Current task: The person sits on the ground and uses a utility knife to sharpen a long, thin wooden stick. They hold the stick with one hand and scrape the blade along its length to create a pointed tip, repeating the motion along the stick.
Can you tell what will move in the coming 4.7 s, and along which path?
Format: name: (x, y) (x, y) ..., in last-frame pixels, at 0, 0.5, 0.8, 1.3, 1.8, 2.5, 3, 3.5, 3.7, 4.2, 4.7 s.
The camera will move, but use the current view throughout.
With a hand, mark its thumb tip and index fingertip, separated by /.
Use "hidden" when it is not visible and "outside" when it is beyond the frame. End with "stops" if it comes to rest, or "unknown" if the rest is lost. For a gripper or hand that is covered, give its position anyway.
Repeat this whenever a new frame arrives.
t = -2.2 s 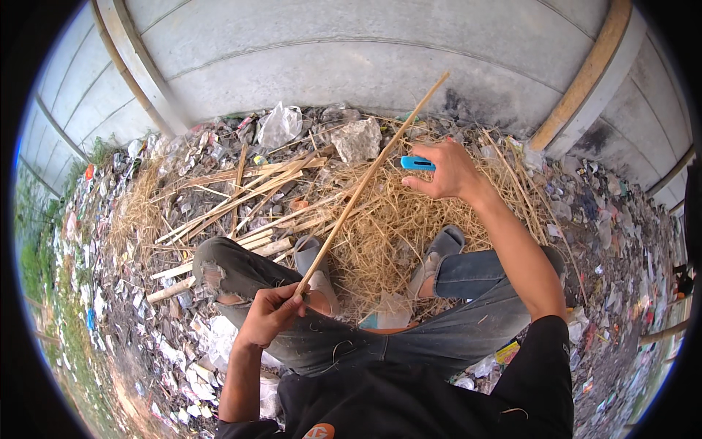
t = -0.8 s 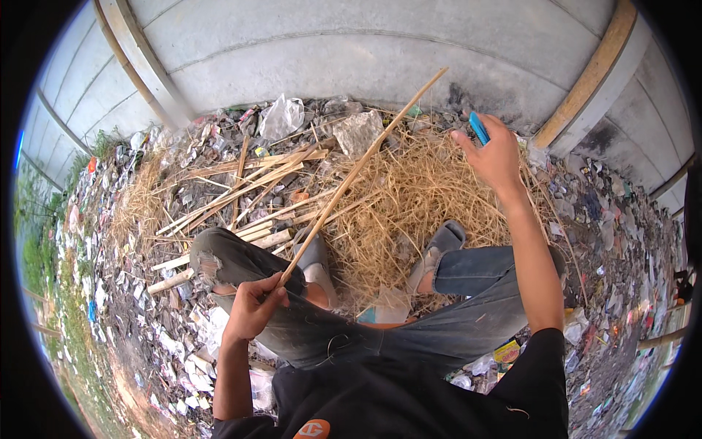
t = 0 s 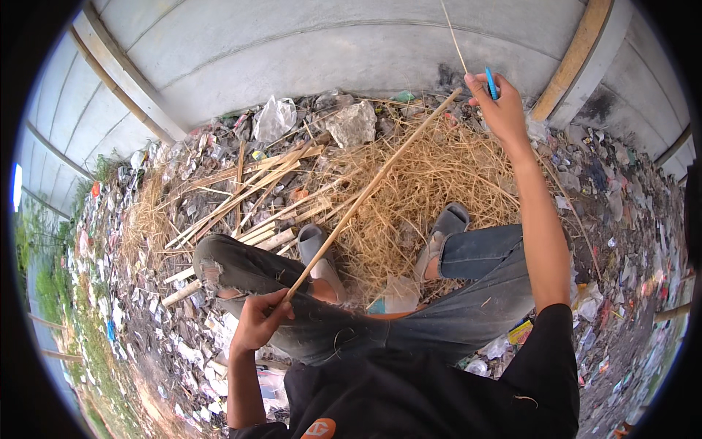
long thin wooden stick: (367, 190) (370, 122) (367, 136) (360, 152) (366, 125) (371, 111) (390, 183) (379, 129) (366, 149) (370, 186) (378, 125)
blue utility knife: (491, 85) (340, 242) (360, 192) (425, 124) (347, 221) (343, 241) (467, 94) (350, 238) (358, 214) (353, 229) (348, 245)
left hand: (288, 302)/(295, 295) (320, 251)/(331, 245) (321, 256)/(332, 257) (307, 279)/(321, 274) (322, 253)/(333, 255) (324, 247)/(339, 246) (310, 313)/(325, 318) (317, 262)/(337, 272) (316, 270)/(332, 279) (297, 310)/(312, 315) (323, 256)/(339, 263)
right hand: (470, 76)/(475, 84) (336, 252)/(355, 242) (353, 199)/(374, 200) (414, 127)/(428, 143) (339, 230)/(363, 222) (336, 250)/(359, 241) (459, 94)/(463, 120) (343, 245)/(366, 236) (347, 224)/(367, 219) (487, 81)/(488, 103) (342, 255)/(363, 243)

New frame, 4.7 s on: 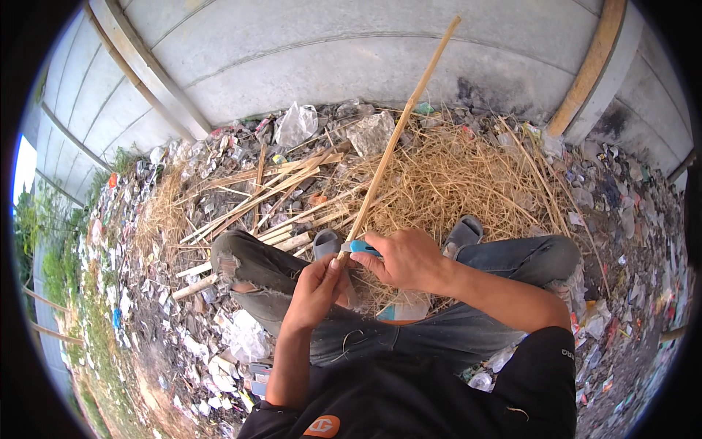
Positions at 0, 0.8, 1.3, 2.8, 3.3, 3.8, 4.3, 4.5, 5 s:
long thin wooden stick: (396, 135) (377, 154) (380, 144) (401, 194) (374, 140) (406, 206) (382, 156) (388, 147) (392, 178)
blue utility knife: (363, 248) (425, 156) (363, 233) (516, 116) (382, 208) (475, 119) (450, 132) (397, 191) (411, 167)
left hand: (338, 258)/(353, 266) (323, 272)/(338, 283) (333, 257)/(347, 268) (306, 324)/(319, 337) (314, 275)/(330, 287) (322, 324)/(332, 335) (318, 288)/(334, 301) (327, 281)/(341, 291) (336, 295)/(344, 297)
right hand: (357, 257)/(377, 247) (414, 159)/(431, 170) (354, 243)/(374, 233) (510, 110)/(515, 130) (373, 217)/(390, 209) (467, 117)/(472, 135) (440, 132)/(449, 153) (386, 197)/(406, 202) (401, 168)/(420, 180)

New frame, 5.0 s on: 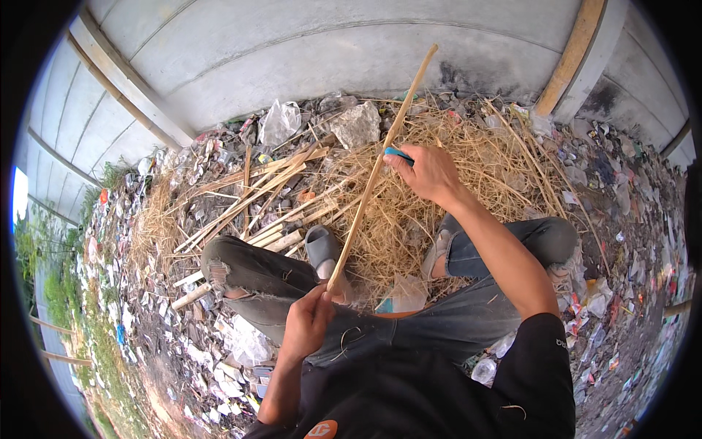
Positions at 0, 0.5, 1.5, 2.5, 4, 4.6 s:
long thin wooden stick: (377, 167) (372, 165) (385, 199) (353, 186) (370, 135) (398, 162)
blue utility knife: (397, 155) (392, 157) (412, 162) (524, 103) (389, 195) (464, 100)
left hand: (328, 292)/(337, 293) (318, 295)/(332, 303) (285, 300)/(296, 308) (261, 312)/(273, 321) (334, 267)/(335, 248) (331, 308)/(334, 286)
right hand: (386, 157)/(408, 167) (380, 163)/(404, 165) (401, 176)/(405, 176) (518, 71)/(506, 77) (375, 203)/(397, 204) (457, 101)/(464, 122)

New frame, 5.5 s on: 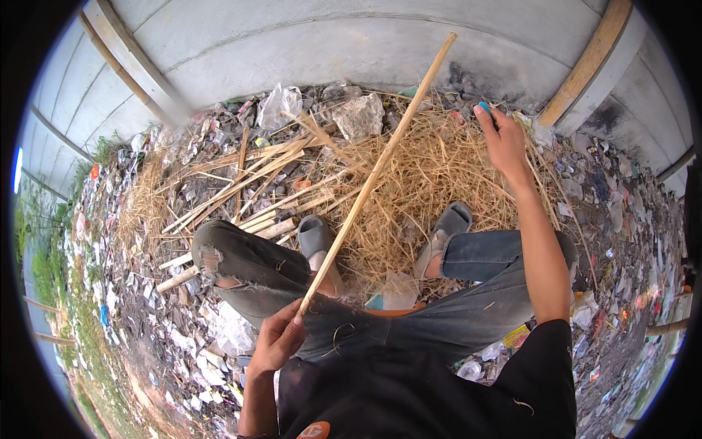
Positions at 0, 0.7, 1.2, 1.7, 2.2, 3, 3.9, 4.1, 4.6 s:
long thin wooden stick: (375, 173) (371, 155) (399, 187) (380, 162) (402, 159) (409, 130) (388, 152) (393, 150) (400, 166)
blue utility knife: (486, 111) (364, 252) (467, 107) (428, 142) (462, 131) (412, 165) (398, 169) (400, 173) (403, 194)
left hand: (302, 318)/(310, 302) (306, 298)/(312, 282) (299, 328)/(303, 309) (303, 312)/(305, 292) (315, 313)/(313, 291) (347, 260)/(350, 256) (329, 267)/(337, 271) (328, 268)/(336, 275) (314, 276)/(329, 290)
right hand: (479, 107)/(480, 117) (360, 261)/(378, 241) (460, 107)/(465, 120) (396, 158)/(416, 140) (447, 106)/(446, 119) (383, 173)/(395, 185) (388, 176)/(406, 178) (388, 180)/(405, 179) (392, 202)/(412, 195)

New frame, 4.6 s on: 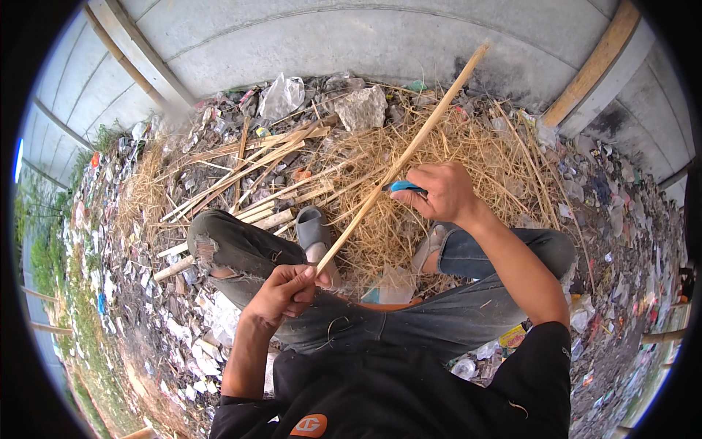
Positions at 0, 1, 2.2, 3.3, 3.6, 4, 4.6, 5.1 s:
long thin wooden stick: (404, 159) (398, 194) (397, 143) (388, 199) (385, 205) (391, 199) (405, 150) (408, 132)
blue utility knife: (406, 188) (429, 164) (404, 161) (411, 189) (410, 194) (418, 177) (469, 150) (404, 188)
left hand: (311, 267)/(327, 282) (308, 280)/(315, 280) (332, 267)/(331, 257) (307, 277)/(316, 281) (301, 281)/(306, 285) (301, 282)/(306, 281) (320, 271)/(328, 265) (336, 263)/(339, 250)
right hand: (394, 195)/(415, 189) (408, 170)/(416, 174) (394, 166)/(409, 170) (397, 194)/(397, 183) (395, 201)/(398, 194) (397, 186)/(399, 186) (434, 137)/(438, 147) (389, 192)/(404, 196)

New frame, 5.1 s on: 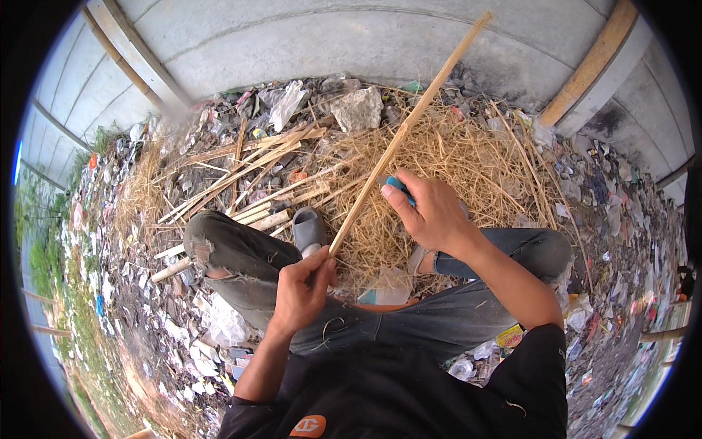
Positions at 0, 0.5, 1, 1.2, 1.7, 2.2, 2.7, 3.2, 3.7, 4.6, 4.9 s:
long thin wooden stick: (403, 132) (403, 133) (405, 125) (400, 139) (395, 148) (389, 154) (400, 180) (408, 179) (385, 131) (382, 129) (394, 134)
blue utility knife: (398, 188) (407, 171) (377, 198) (392, 176) (398, 168) (421, 175) (437, 157) (468, 159) (416, 154) (363, 230) (377, 210)
left hand: (331, 263)/(334, 250) (320, 271)/(322, 255) (329, 260)/(328, 249) (326, 269)/(327, 256) (324, 277)/(323, 262) (318, 275)/(324, 272) (320, 281)/(324, 274) (319, 283)/(324, 282) (330, 262)/(329, 248) (330, 263)/(326, 248) (334, 266)/(330, 251)
right hand: (383, 191)/(398, 196) (398, 173)/(407, 175) (371, 204)/(385, 200) (384, 180)/(397, 181) (389, 173)/(404, 179) (399, 182)/(408, 170) (408, 168)/(413, 169) (468, 137)/(460, 152) (413, 162)/(418, 166) (357, 230)/(370, 218) (365, 219)/(381, 208)

